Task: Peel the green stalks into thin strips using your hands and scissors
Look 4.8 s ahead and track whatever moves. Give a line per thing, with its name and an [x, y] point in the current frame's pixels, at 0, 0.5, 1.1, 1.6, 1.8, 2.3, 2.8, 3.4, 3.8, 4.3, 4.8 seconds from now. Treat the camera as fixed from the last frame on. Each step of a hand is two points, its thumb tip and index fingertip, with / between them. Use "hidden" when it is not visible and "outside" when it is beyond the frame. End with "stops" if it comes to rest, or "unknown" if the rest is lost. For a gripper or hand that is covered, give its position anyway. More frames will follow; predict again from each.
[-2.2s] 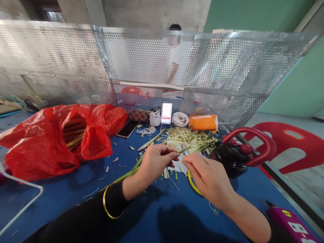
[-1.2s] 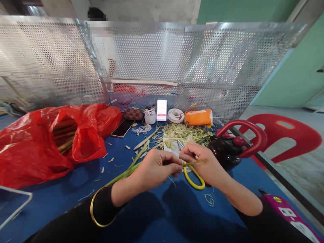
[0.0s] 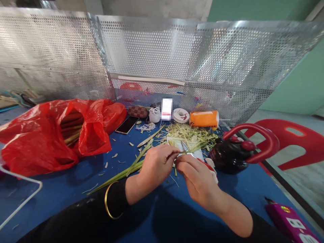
split green stalk with leafy strips: [179, 153] [190, 164] [175, 146] [179, 152] [178, 153] [190, 170] [156, 183] [157, 194] [169, 181] [172, 186] [168, 196]
left hand: [176, 153]/[181, 154] [184, 174]/[188, 179] [177, 146]/[177, 149] [178, 152]/[179, 157] [176, 156]/[179, 159] [191, 171]/[189, 175] [182, 151]/[179, 154] [180, 155]/[181, 159] [181, 152]/[181, 153] [180, 154]/[180, 154] [176, 161]/[176, 164]
right hand: [184, 169]/[175, 174] [192, 154]/[193, 161] [183, 161]/[181, 167] [182, 169]/[173, 173] [181, 168]/[174, 173] [189, 155]/[192, 161] [185, 161]/[182, 166] [182, 169]/[175, 176] [190, 157]/[188, 158] [179, 163]/[174, 166] [180, 158]/[180, 162]

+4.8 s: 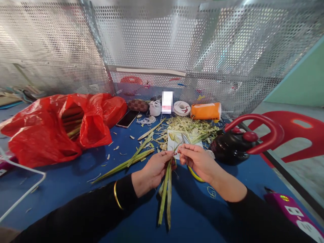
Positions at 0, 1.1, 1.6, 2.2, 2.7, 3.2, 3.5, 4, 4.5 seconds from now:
split green stalk with leafy strips: [167, 185] [161, 193] [158, 196] [160, 191] stops
left hand: [175, 153]/[175, 155] [173, 161]/[178, 164] [170, 162]/[173, 165] [174, 161]/[173, 165] [174, 163]/[174, 168] [176, 165]/[177, 170] [176, 164]/[177, 168] [175, 166]/[175, 170] [175, 163]/[176, 166]
right hand: [179, 150]/[179, 153] [175, 153]/[176, 158] [179, 164]/[174, 166] [178, 165]/[174, 169] [177, 158]/[174, 153] [177, 153]/[174, 148] [182, 150]/[180, 140] [175, 159]/[176, 162] [180, 154]/[181, 158]

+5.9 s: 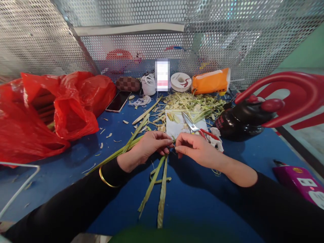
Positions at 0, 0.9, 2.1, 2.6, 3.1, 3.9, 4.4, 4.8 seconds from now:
split green stalk with leafy strips: [159, 174] [157, 173] [155, 172] [154, 171] [152, 172] [152, 173] stops
left hand: [173, 142]/[172, 143] [165, 145]/[168, 147] [170, 142]/[169, 144] [166, 140]/[166, 142] [161, 140]/[163, 141] [167, 139]/[167, 143] [167, 141]/[166, 143] [172, 143]/[171, 146]
right hand: [177, 146]/[179, 149] [178, 144]/[173, 140] [174, 144]/[173, 145] [177, 143]/[177, 146] [175, 149]/[176, 154] [176, 149]/[178, 153] [176, 148]/[178, 153] [175, 143]/[177, 148]

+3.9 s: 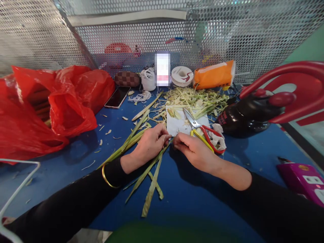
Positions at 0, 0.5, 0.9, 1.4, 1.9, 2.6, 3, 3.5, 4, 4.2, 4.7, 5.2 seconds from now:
left hand: [167, 136]/[167, 139] [167, 137]/[166, 140] [172, 140]/[172, 143] [174, 144]/[175, 147] [175, 141]/[172, 143] [174, 144]/[170, 142] [171, 145]/[170, 145] [166, 140]/[168, 142] [169, 140]/[171, 142] stops
right hand: [177, 145]/[178, 150] [177, 145]/[179, 150] [175, 140]/[177, 145] [177, 138]/[173, 136] [178, 140]/[175, 144] [175, 148]/[178, 152] [180, 142]/[173, 138] [179, 142]/[172, 138] [178, 140]/[176, 141] [178, 138]/[176, 137] [179, 136]/[177, 136] [177, 138]/[177, 139]

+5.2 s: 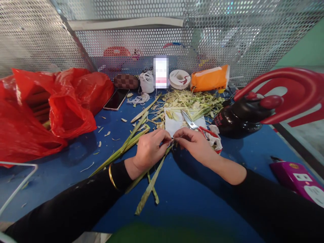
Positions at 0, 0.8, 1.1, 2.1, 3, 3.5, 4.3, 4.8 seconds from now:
split green stalk with leafy strips: [153, 172] [152, 173] [152, 173] [156, 168] [155, 170] [158, 170] [144, 167] [138, 168]
left hand: [168, 140]/[170, 143] [167, 141]/[168, 144] [168, 140]/[168, 143] [170, 134]/[164, 137] [171, 135]/[165, 138] [174, 135]/[175, 143] [170, 136]/[166, 141] [163, 131]/[160, 133]
right hand: [175, 139]/[175, 140] [176, 137]/[176, 140] [178, 135]/[177, 140] [178, 135]/[178, 141] [172, 140]/[171, 143] [176, 136]/[175, 141] [173, 147]/[171, 150] [198, 142]/[199, 136]

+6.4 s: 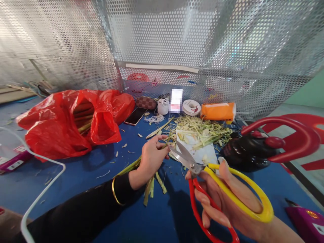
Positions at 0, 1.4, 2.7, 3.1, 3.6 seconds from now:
split green stalk with leafy strips: [150, 181] [159, 179] [189, 146] [194, 144] [180, 151]
scissors with red and yellow handles: [205, 174] [205, 155] [203, 162] stops
left hand: [170, 148]/[168, 138] [172, 142]/[177, 149] [178, 128]/[178, 137] [173, 125]/[174, 130] [180, 123]/[180, 126]
right hand: [215, 160]/[189, 176] [208, 160]/[210, 155] [189, 127]/[187, 136] [194, 125]/[190, 131] [177, 138]/[179, 146]

